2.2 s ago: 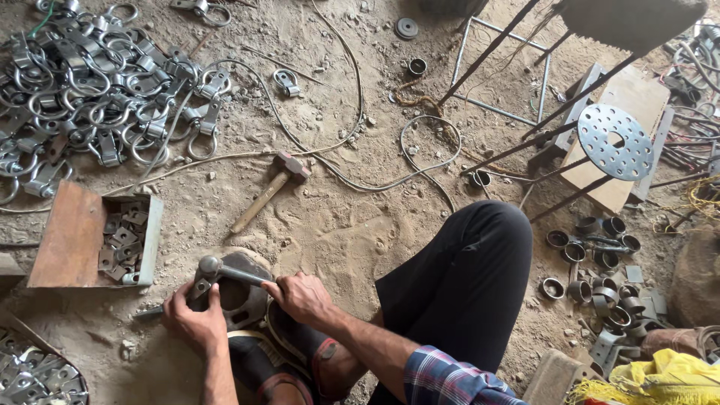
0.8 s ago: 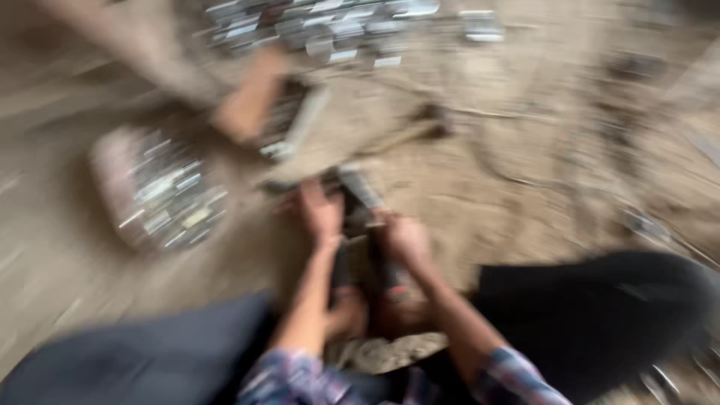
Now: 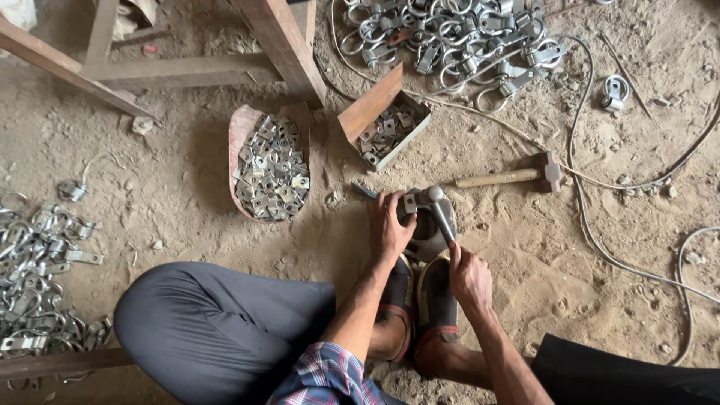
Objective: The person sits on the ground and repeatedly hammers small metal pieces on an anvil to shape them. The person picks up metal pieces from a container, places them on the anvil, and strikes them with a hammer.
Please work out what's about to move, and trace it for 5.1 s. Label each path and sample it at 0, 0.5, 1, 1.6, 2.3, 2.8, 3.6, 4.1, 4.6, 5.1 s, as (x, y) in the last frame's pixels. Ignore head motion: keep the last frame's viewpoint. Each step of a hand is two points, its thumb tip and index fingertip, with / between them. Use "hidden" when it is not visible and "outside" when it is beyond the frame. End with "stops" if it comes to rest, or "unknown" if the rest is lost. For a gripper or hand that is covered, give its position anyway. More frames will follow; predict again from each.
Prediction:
ball-peen hammer with metal handle: (443, 219) (437, 215) (422, 215) (431, 204) (433, 212) (427, 211) (417, 210) stops
left hand: (414, 217)/(403, 196) (396, 206)/(388, 185) (376, 209)/(372, 185) (374, 209)/(372, 186) (373, 210)/(369, 187) (407, 214)/(406, 213) (423, 235)/(411, 228) (419, 226)/(412, 223) (404, 214)/(404, 204) (409, 212)/(395, 193)
right hand: (454, 245)/(456, 262) (449, 240)/(449, 252) (436, 237)/(441, 249) (445, 233)/(446, 249) (447, 234)/(447, 249) (440, 236)/(445, 259) (432, 235)/(439, 245) (432, 236)/(440, 245) (435, 234)/(439, 246) (434, 230)/(436, 247)

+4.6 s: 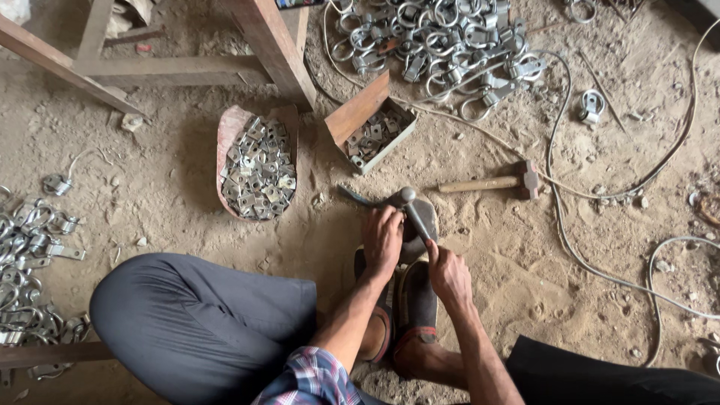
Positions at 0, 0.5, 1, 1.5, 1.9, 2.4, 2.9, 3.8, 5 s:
ball-peen hammer with metal handle: (417, 220) (417, 218) (419, 219) (418, 219) (410, 224) (421, 222) (425, 226) (402, 219) (420, 224)
small metal bracket with hole: hidden (395, 216) (387, 210) (385, 212) (385, 210) (390, 202) (390, 207) (385, 211) hidden
left hand: (400, 223)/(400, 214) (405, 222)/(391, 203) (400, 218)/(382, 198) (385, 222)/(361, 184) (397, 221)/(375, 187) (398, 215)/(385, 195) (395, 221)/(384, 195) (364, 217)/(354, 190) (368, 151)/(349, 126)
right hand: (431, 245)/(434, 256) (430, 241)/(431, 257) (431, 242)/(432, 267) (430, 241)/(433, 260) (425, 245)/(431, 268) (434, 245)/(433, 268) (437, 247)/(435, 269) (416, 244)/(426, 261) (431, 245)/(433, 267)

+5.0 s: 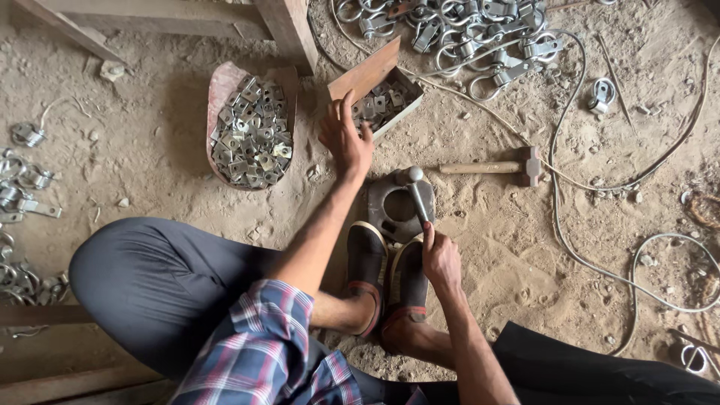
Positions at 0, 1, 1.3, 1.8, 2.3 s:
ball-peen hammer with metal handle: (420, 202) (416, 202) (427, 196) (404, 276) (404, 276)
left hand: (369, 123)/(351, 95) (412, 107)/(397, 92) (421, 115)/(421, 82) (414, 115)/(403, 73) (442, 106)/(451, 73)
right hand: (428, 224)/(428, 247) (426, 227)/(427, 242) (447, 233)/(451, 218) (365, 323)/(385, 266) outside

